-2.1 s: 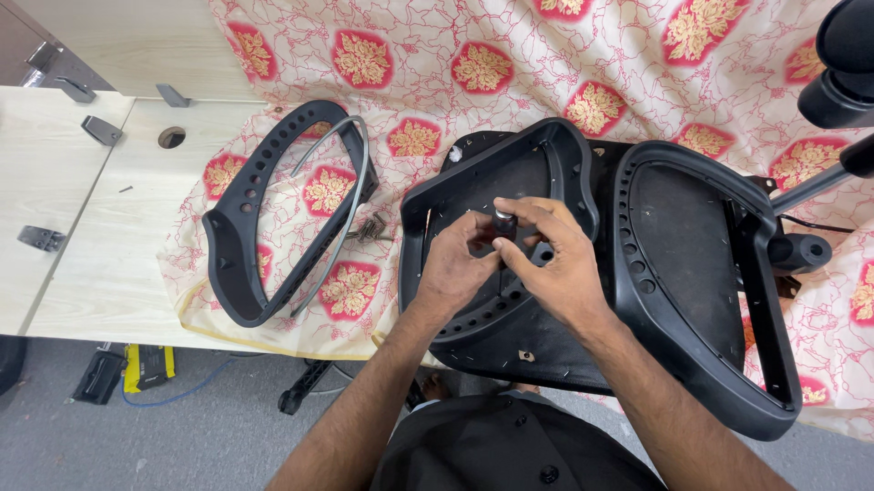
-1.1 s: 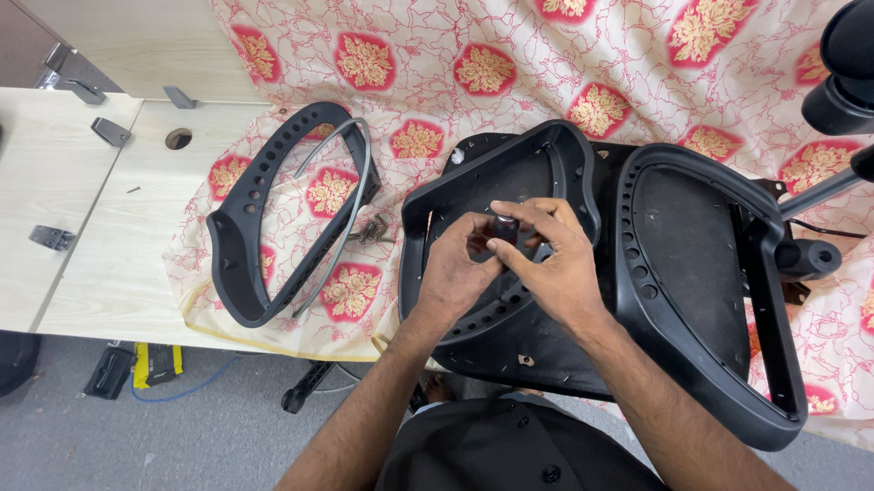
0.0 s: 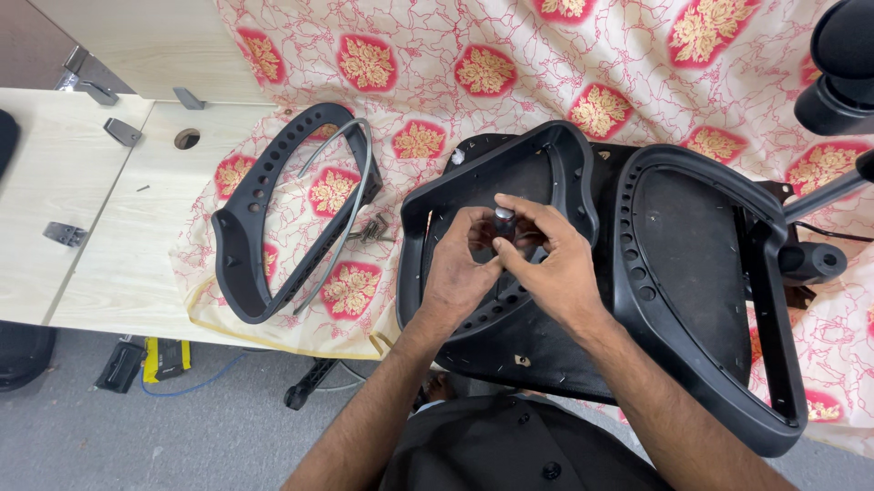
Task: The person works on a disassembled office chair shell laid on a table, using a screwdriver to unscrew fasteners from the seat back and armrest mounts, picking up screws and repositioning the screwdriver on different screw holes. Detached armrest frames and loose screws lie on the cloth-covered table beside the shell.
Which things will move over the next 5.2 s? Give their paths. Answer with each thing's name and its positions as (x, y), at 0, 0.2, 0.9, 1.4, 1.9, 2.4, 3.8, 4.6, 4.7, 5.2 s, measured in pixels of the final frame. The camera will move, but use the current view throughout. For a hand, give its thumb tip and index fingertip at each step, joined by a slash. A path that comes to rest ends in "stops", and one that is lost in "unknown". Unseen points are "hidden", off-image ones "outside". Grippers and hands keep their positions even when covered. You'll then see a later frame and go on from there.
left hand: (512, 251)/(496, 217) (511, 249)/(496, 204) (506, 242)/(496, 213) (514, 247)/(500, 214) (515, 253)/(493, 212) (512, 256)/(502, 216) (500, 257)/(495, 221) (504, 251)/(484, 232) (508, 255)/(492, 220) (504, 252)/(493, 225)

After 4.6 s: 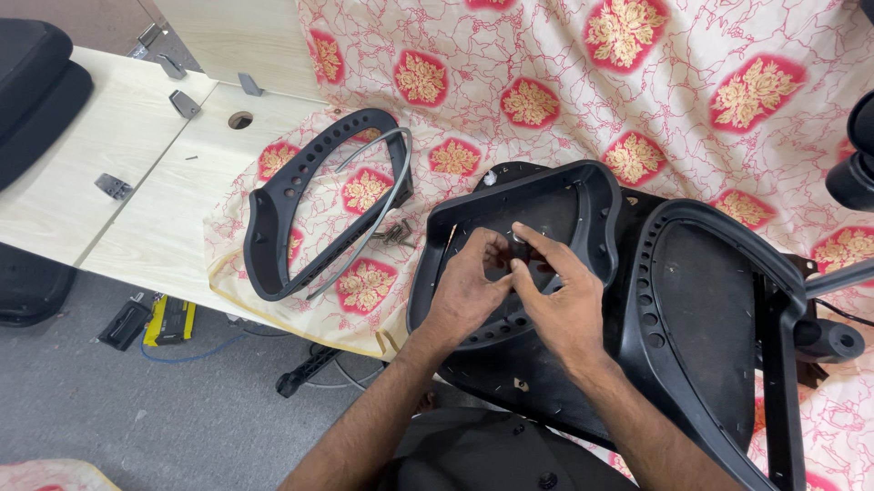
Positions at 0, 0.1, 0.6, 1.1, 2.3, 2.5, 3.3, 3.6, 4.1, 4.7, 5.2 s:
screwdriver with dark red handle: (518, 252) (520, 252) (514, 251) (517, 253) (536, 268) (534, 269) (539, 256) (544, 257) (548, 254) (550, 257) (559, 251)
left hand: (521, 271)/(506, 250) (525, 275)/(515, 239) (522, 272)/(516, 245) (526, 274)/(513, 240) (473, 303)/(481, 289) (488, 321)/(491, 322) (498, 323)/(503, 312) (496, 319)/(502, 315) (487, 315)/(491, 317) (490, 318)/(490, 315) (486, 321)/(483, 319)
right hand: (514, 267)/(518, 226) (523, 264)/(521, 221) (518, 264)/(518, 223) (512, 268)/(520, 228) (541, 267)/(552, 238) (540, 268)/(549, 237) (551, 252)/(562, 223) (556, 254)/(568, 226) (559, 252)/(569, 224) stops

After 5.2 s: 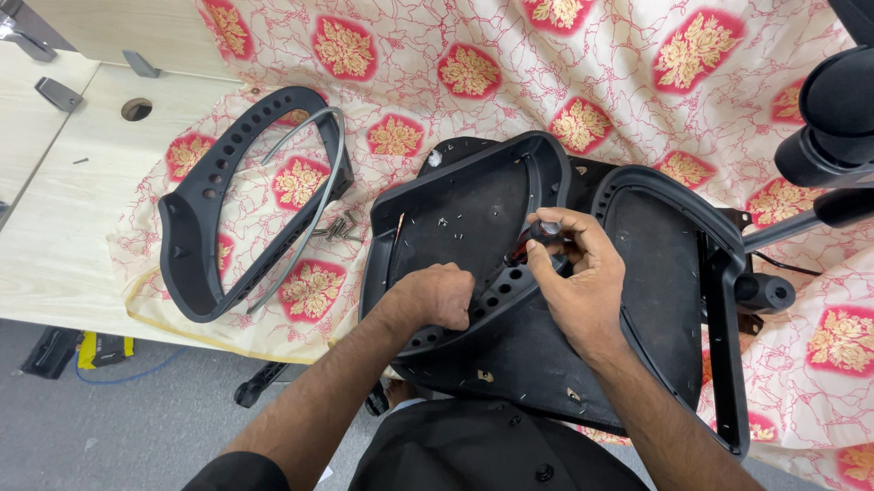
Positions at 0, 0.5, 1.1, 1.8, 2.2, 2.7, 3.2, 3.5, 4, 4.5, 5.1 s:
screwdriver with dark red handle: (526, 245) (543, 232) (538, 237) (542, 229) (541, 229) (568, 221) (576, 238) (548, 253) (530, 261) stops
black perforated armrest frame: (468, 245) (469, 242) (466, 243) (466, 243) (466, 243) (469, 241) (466, 252) (461, 259) (460, 267) stops
left hand: (454, 317)/(451, 314) (459, 318)/(454, 311) (458, 280)/(456, 274) (446, 233)/(442, 234) (447, 233)/(442, 235) (496, 265)/(489, 271) (504, 284)/(495, 289) (492, 298)/(481, 300) (492, 295)/(491, 300) stops
right hand: (531, 246)/(541, 216) (545, 235)/(554, 205) (538, 244)/(545, 213) (545, 236)/(551, 208) (545, 235)/(552, 207) (572, 220)/(587, 191) (575, 239)/(594, 207) (557, 248)/(572, 218) (532, 259)/(541, 229) (529, 266)/(537, 235) (529, 265)/(538, 235)

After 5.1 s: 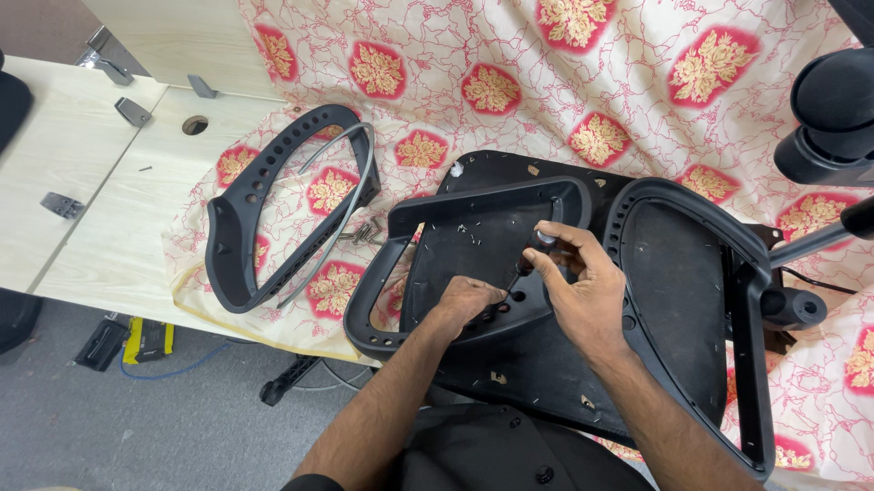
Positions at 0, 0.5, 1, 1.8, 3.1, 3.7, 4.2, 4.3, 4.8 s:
screwdriver with dark red handle: (530, 258) (530, 254) (516, 240) (525, 237) (535, 234) (534, 232) (527, 236) stops
left hand: (505, 295)/(505, 297) (505, 296)/(504, 298) (505, 291)/(507, 294) (505, 292)/(506, 294) (541, 247)/(527, 231) (538, 258)/(527, 236) (533, 256)/(522, 236) (529, 254)/(514, 239) (530, 255)/(514, 239)
right hand: (532, 257)/(541, 229) (522, 249)/(539, 223) (509, 236)/(513, 203) (514, 229)/(523, 193) (527, 230)/(544, 211) (525, 232)/(536, 201) (514, 245)/(526, 209) stops

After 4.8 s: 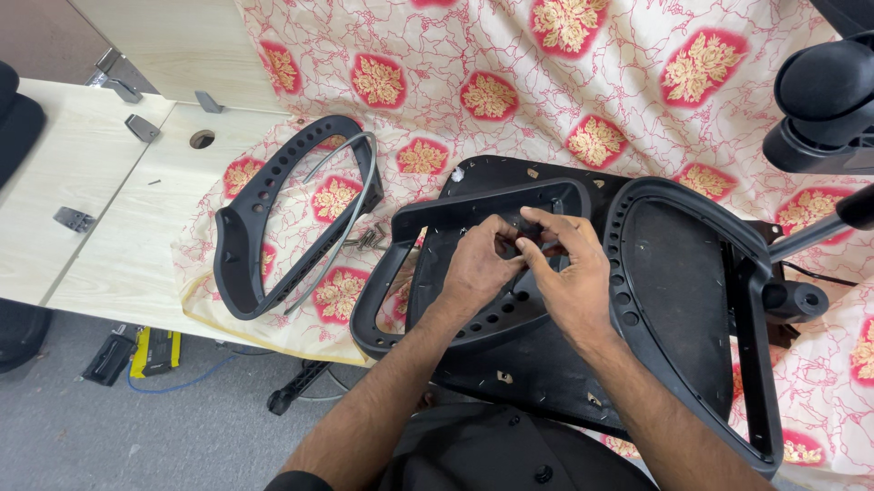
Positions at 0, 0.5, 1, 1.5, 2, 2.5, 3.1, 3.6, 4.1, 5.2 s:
screwdriver with dark red handle: (527, 239) (534, 243) (535, 243) (535, 241) (535, 240) (540, 239) (537, 237) (536, 262) (536, 264) (519, 272)
left hand: (532, 256)/(516, 241) (531, 264)/(514, 246) (532, 262)/(518, 245) (529, 255)/(522, 240) (537, 261)/(532, 240) (544, 260)/(539, 238) (546, 258)/(546, 237) (518, 293)/(518, 283) (524, 292)/(523, 280) (531, 294)/(532, 271)
right hand: (522, 245)/(528, 211) (524, 247)/(542, 220) (524, 249)/(544, 222) (527, 250)/(547, 221) (530, 247)/(548, 218) (534, 247)/(547, 218) (536, 245)/(541, 202) (539, 259)/(524, 244) (543, 265)/(530, 263) (517, 292)/(520, 269)

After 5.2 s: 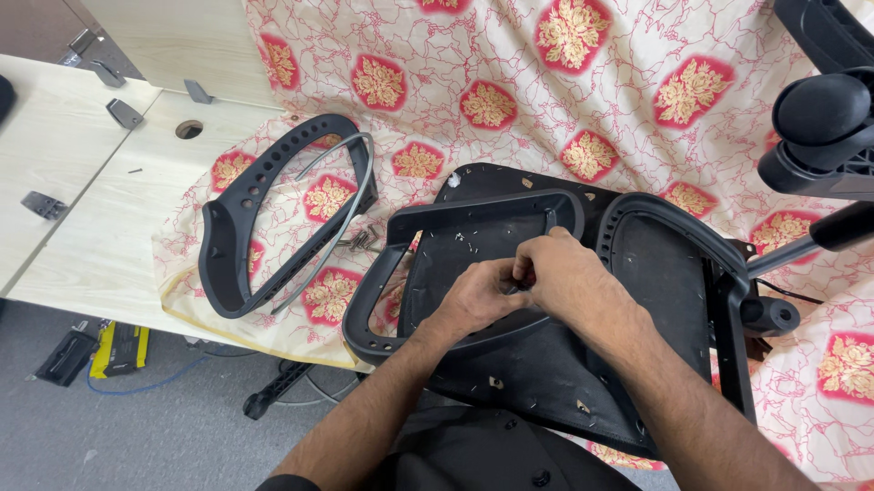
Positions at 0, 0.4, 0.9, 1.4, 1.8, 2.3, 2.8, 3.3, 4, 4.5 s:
screwdriver with dark red handle: (522, 277) (525, 275) (519, 274) (520, 272) (526, 267) (528, 262) (528, 264) (530, 263) (531, 259) (530, 271)
left hand: (532, 299)/(532, 277) (536, 296)/(531, 282) (533, 296)/(523, 281) (535, 293)/(519, 276) (538, 281)/(537, 263) (535, 279)/(540, 259) (539, 283)/(542, 264) (547, 284)/(546, 263) (536, 289)/(528, 264) (540, 290)/(540, 267)
right hand: (521, 296)/(523, 273) (533, 261)/(549, 267) (525, 266)/(549, 279) (519, 273)/(546, 291) (527, 270)/(522, 263) (523, 271)/(526, 257) (532, 268)/(524, 261) (523, 283)/(528, 263) (529, 272)/(535, 268) (534, 278)/(523, 267)

